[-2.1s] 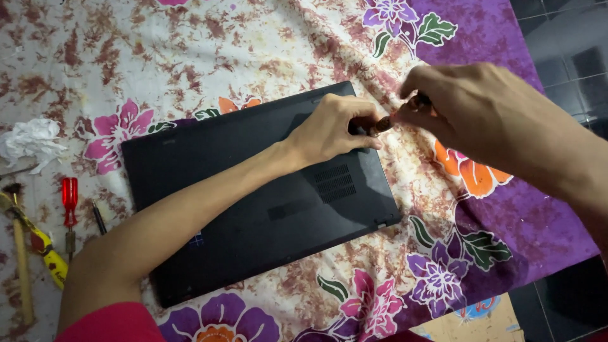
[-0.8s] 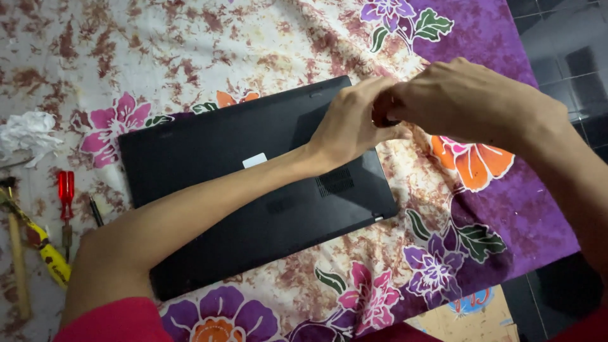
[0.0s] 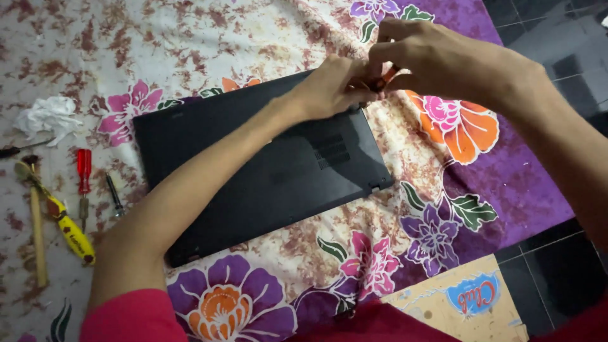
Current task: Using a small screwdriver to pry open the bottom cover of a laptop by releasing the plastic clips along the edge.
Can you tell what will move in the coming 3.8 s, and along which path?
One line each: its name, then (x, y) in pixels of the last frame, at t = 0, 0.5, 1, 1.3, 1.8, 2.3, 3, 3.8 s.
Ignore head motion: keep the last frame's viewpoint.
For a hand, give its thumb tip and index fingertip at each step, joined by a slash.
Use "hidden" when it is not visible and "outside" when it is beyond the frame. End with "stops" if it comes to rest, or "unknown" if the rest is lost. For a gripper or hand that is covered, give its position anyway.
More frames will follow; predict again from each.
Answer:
orange and black screwdriver: (384, 80) (371, 91) (384, 91) (378, 75) (375, 82) (377, 79) (374, 78) (380, 71)
left hand: (383, 101)/(382, 91) (378, 112)/(376, 92) (376, 100)/(382, 71) (372, 88)/(383, 73) (383, 95)/(383, 65) (377, 86)/(384, 80) (383, 92)/(381, 77) (377, 87)/(389, 67)
right hand: (390, 85)/(368, 80) (375, 88)/(395, 81) (391, 81)/(412, 91) (382, 71)/(386, 76) (389, 82)/(379, 70) (389, 76)/(381, 73) (381, 81)/(364, 65) (389, 68)/(381, 62)

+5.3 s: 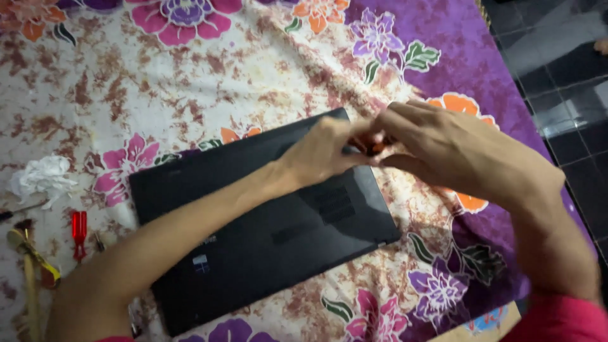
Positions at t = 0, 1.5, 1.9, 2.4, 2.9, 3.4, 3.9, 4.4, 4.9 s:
orange and black screwdriver: (376, 145) (378, 139) (379, 139) (380, 135) (377, 145) (384, 140) (381, 142) (389, 134) (433, 177)
left hand: (379, 163)/(391, 128) (377, 151)/(372, 147) (378, 155)/(382, 141) (383, 163)/(380, 147) (374, 160)/(387, 144) (392, 158)/(388, 140) (398, 168)/(386, 143) (380, 160)/(394, 129) (336, 149)/(365, 144)
right hand: (387, 159)/(374, 133) (392, 134)/(377, 134) (380, 137)/(371, 135) (371, 149)/(370, 139) (368, 140)/(384, 135) (381, 155)/(367, 135) (381, 151)/(378, 136) (389, 143)/(393, 121) (437, 168)/(441, 161)

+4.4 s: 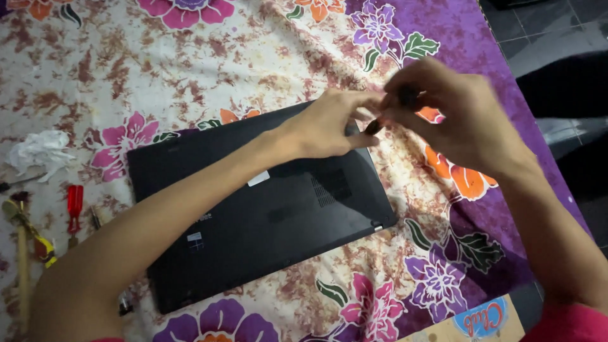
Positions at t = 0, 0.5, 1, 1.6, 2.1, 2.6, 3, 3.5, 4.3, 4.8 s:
orange and black screwdriver: (388, 112) (431, 154) (441, 144) (443, 147) (454, 170) (444, 177) (437, 205) (442, 205) (441, 205) (433, 217)
left hand: (379, 142)/(393, 110) (335, 136)/(364, 129) (360, 122)/(339, 141) (371, 127)/(351, 147) (365, 124)/(352, 134) (294, 159)/(277, 111) (339, 197)/(350, 148) (391, 206)/(412, 212) (387, 207)/(409, 212) (409, 222)/(408, 220)
right hand: (387, 118)/(390, 95) (434, 144)/(438, 138) (470, 131)/(467, 130) (471, 136)/(468, 134) (471, 149)/(465, 148) (461, 148)/(456, 157) (443, 192)/(448, 189) (454, 188)/(462, 188) (453, 186)/(461, 189) (435, 222)/(437, 206)

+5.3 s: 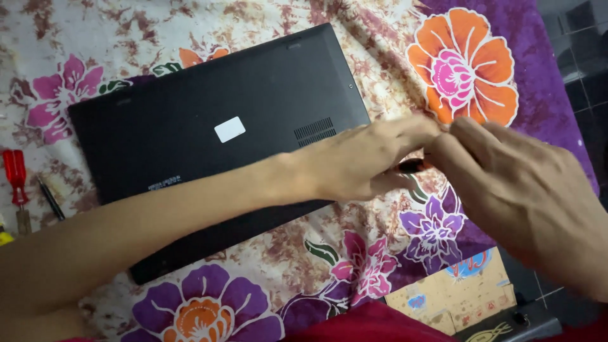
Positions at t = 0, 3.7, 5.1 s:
orange and black screwdriver: (420, 164) (426, 173) (289, 229)
left hand: (413, 182)/(433, 159) (393, 167)/(414, 181) (265, 232)/(283, 232)
right hand: (465, 161)/(442, 158) (450, 190)/(434, 168) (295, 248)/(284, 231)

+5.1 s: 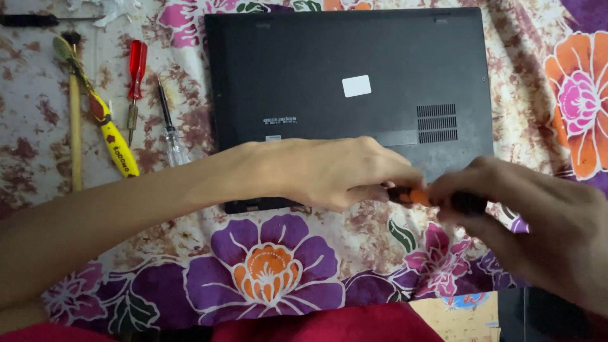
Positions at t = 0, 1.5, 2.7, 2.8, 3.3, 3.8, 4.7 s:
orange and black screwdriver: (426, 198) (414, 208) (422, 199) (405, 197) (423, 196) (420, 203) (404, 201)
left hand: (380, 196)/(408, 200) (407, 214)/(404, 199) (411, 226)/(386, 204) (409, 210)/(393, 189) (417, 209)/(440, 199) (405, 220)/(411, 213) (411, 233)/(398, 194)
right hand: (439, 217)/(436, 197) (450, 254)/(433, 224) (439, 244)/(401, 214) (461, 212)/(424, 199) (455, 221)/(434, 198) (452, 227)/(423, 215) (448, 223)/(417, 211)

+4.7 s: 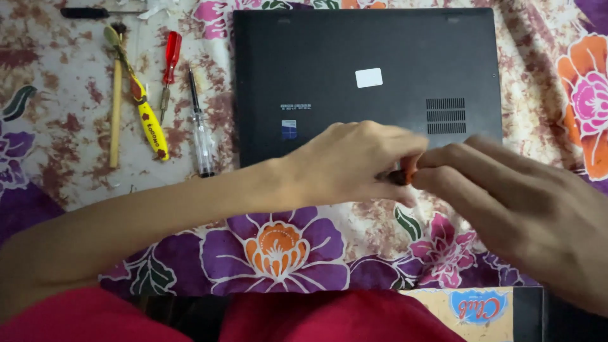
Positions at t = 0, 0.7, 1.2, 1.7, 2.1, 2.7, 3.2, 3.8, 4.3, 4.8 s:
orange and black screwdriver: (409, 175) (414, 179) (417, 173) (167, 102) (174, 140) (178, 153) stops
clear-handled tester screwdriver: (199, 123) (199, 123) (199, 123) (199, 123) (199, 123) (199, 123) (199, 123) (199, 123) (199, 123) (193, 144)
left hand: (415, 209)/(404, 172) (399, 193)/(407, 167) (403, 201)/(451, 155) (201, 140)/(175, 111) (185, 162)/(160, 131) (250, 185)/(263, 177) (278, 177)/(273, 203) (289, 189)/(290, 188) (280, 194)/(293, 195) (267, 206)/(267, 211)
right hand: (449, 196)/(420, 182) (423, 199)/(428, 191) (452, 205)/(413, 187) (441, 198)/(429, 168) (397, 200)/(390, 184) (381, 193)/(370, 169) (350, 184)/(322, 165) (334, 181)/(312, 165) (282, 119)/(230, 101) (184, 124)/(178, 86)

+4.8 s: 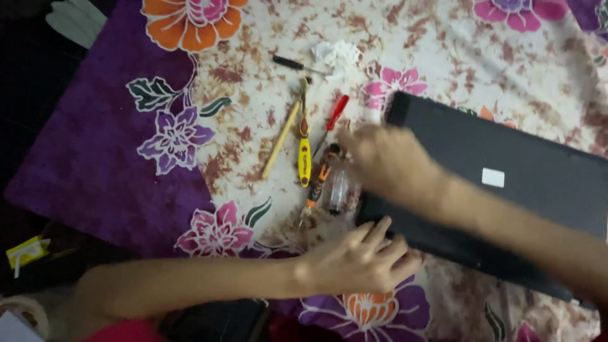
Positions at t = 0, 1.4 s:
clear-handled tester screwdriver: (340, 179) (490, 299)
right hand: (336, 161)/(341, 131) (513, 319)/(491, 292)

